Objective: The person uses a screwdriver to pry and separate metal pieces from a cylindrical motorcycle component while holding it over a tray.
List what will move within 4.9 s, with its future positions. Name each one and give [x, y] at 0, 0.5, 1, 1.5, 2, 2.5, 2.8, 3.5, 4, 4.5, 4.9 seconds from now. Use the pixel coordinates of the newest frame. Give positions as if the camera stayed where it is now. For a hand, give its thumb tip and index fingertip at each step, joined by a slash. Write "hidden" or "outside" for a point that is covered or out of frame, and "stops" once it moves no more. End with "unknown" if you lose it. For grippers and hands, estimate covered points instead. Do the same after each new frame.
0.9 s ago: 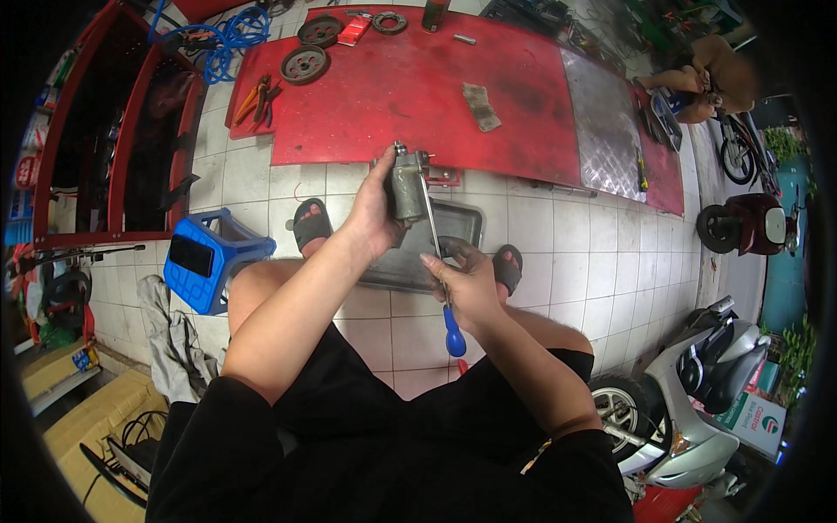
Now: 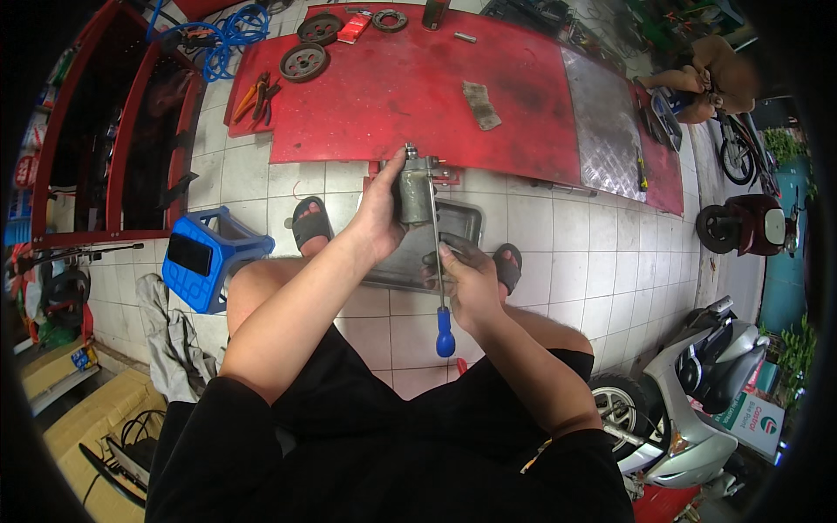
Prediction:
cylindrical metal starter motor: [415, 192] [420, 197] [419, 195] [417, 196] [418, 198] [417, 199] [417, 199] [419, 201] [420, 203] [447, 217] [472, 222]
long blue-handled screwdriver: [439, 271] [445, 278] [445, 269] [444, 270] [442, 272] [443, 275] [442, 276] [444, 280] [443, 276] [487, 257] [506, 278]
left hand: [399, 151]/[428, 168] [402, 158]/[428, 176] [402, 155]/[431, 172] [399, 156]/[428, 173] [400, 158]/[427, 175] [402, 157]/[426, 176] [403, 159]/[429, 177] [406, 161]/[433, 177] [405, 163]/[433, 180] [427, 185]/[456, 192] [445, 189]/[480, 193]
right hand: [437, 251]/[439, 237] [439, 250]/[435, 240] [443, 250]/[443, 239] [444, 248]/[441, 241] [442, 251]/[440, 239] [442, 251]/[440, 239] [440, 250]/[436, 243] [438, 252]/[439, 244] [440, 251]/[435, 246] [483, 263]/[482, 255] [499, 265]/[499, 254]

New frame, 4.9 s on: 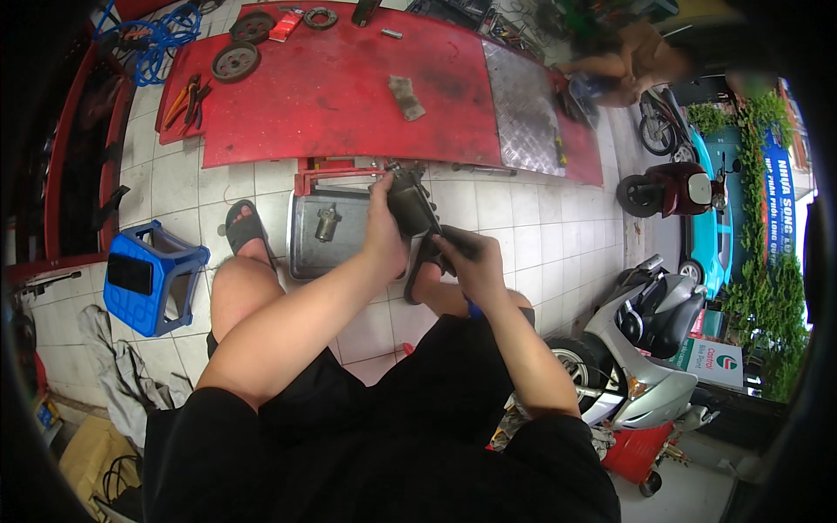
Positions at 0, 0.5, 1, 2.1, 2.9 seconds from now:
cylindrical metal starter motor: [409, 204] [403, 194] [392, 180] [400, 197] [392, 197]
long blue-handled screwdriver: [446, 252] [451, 227] [446, 222] [431, 258] [440, 268]
left hand: [383, 175]/[415, 177] [372, 171]/[400, 170] [359, 155]/[391, 151] [374, 159]/[409, 173] [376, 152]/[405, 171]
right hand: [439, 240]/[436, 231] [446, 226]/[445, 218] [470, 265]/[471, 250] [462, 308]/[465, 290] [462, 322]/[463, 300]

